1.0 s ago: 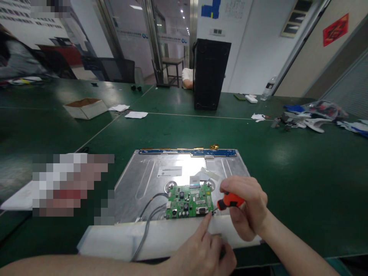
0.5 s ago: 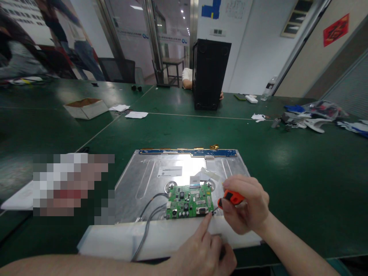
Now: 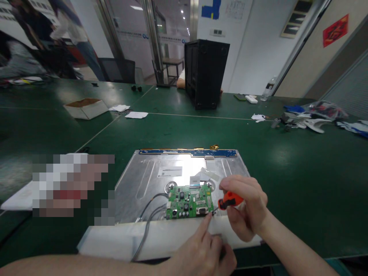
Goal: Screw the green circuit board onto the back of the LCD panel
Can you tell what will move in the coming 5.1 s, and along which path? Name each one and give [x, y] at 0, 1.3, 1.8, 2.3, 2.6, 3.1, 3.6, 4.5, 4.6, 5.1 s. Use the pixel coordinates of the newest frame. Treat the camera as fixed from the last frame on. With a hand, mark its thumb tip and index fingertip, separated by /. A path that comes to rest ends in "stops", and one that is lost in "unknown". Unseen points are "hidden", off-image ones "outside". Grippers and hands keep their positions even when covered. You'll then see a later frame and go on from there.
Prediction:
left hand: [222, 252]/[225, 250] [220, 242]/[219, 248] [218, 223]/[228, 223] [224, 237]/[221, 237] [221, 239]/[216, 244] [220, 236]/[214, 239] unknown
right hand: [233, 207]/[222, 190] [226, 199]/[222, 186] [231, 202]/[221, 192] [229, 199]/[221, 192] [227, 204]/[219, 193] [230, 207]/[220, 196] [229, 207]/[219, 192] [234, 208]/[217, 191] [233, 206]/[218, 189] [228, 209]/[216, 191]

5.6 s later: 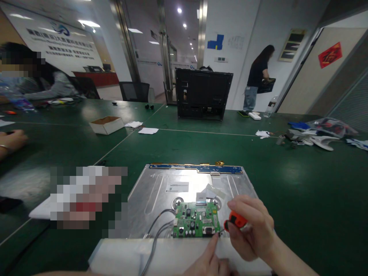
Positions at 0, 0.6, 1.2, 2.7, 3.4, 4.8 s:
right hand: [236, 222]/[228, 209] [242, 226]/[229, 209] [237, 230]/[228, 215] [229, 220]/[225, 210] [233, 219]/[227, 213] [239, 230]/[225, 210]

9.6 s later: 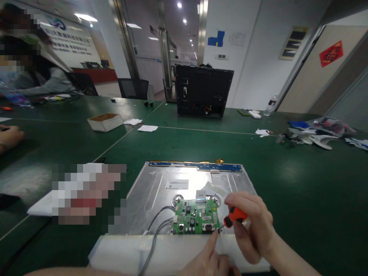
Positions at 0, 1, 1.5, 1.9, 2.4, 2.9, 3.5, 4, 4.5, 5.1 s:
right hand: [239, 222]/[227, 205] [237, 224]/[226, 205] [229, 214]/[226, 208] [235, 221]/[226, 205] [231, 213]/[226, 206] [236, 221]/[225, 202] [223, 216]/[226, 206] [233, 218]/[227, 205] [230, 226]/[226, 209] [231, 216]/[226, 205]

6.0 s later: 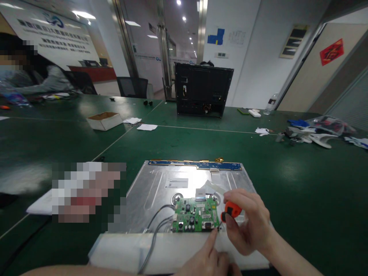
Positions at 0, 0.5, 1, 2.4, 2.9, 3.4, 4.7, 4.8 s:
right hand: [233, 218]/[225, 201] [229, 211]/[224, 201] [228, 211]/[222, 193] [221, 216]/[225, 204] [232, 215]/[223, 203] [229, 213]/[230, 203] [227, 214]/[227, 203] [227, 213]/[226, 204]

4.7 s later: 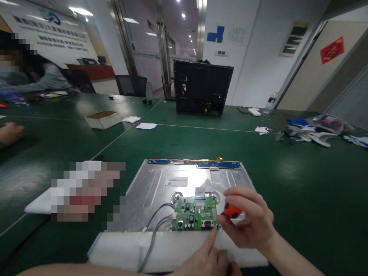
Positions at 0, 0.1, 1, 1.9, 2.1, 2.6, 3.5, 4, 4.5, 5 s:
right hand: [226, 213]/[227, 201] [226, 211]/[226, 203] [228, 211]/[232, 202] [228, 212]/[229, 205] [231, 211]/[224, 202] [227, 212]/[231, 202] [230, 213]/[225, 198] [230, 214]/[229, 199] [233, 218]/[237, 204] [238, 216]/[227, 201]

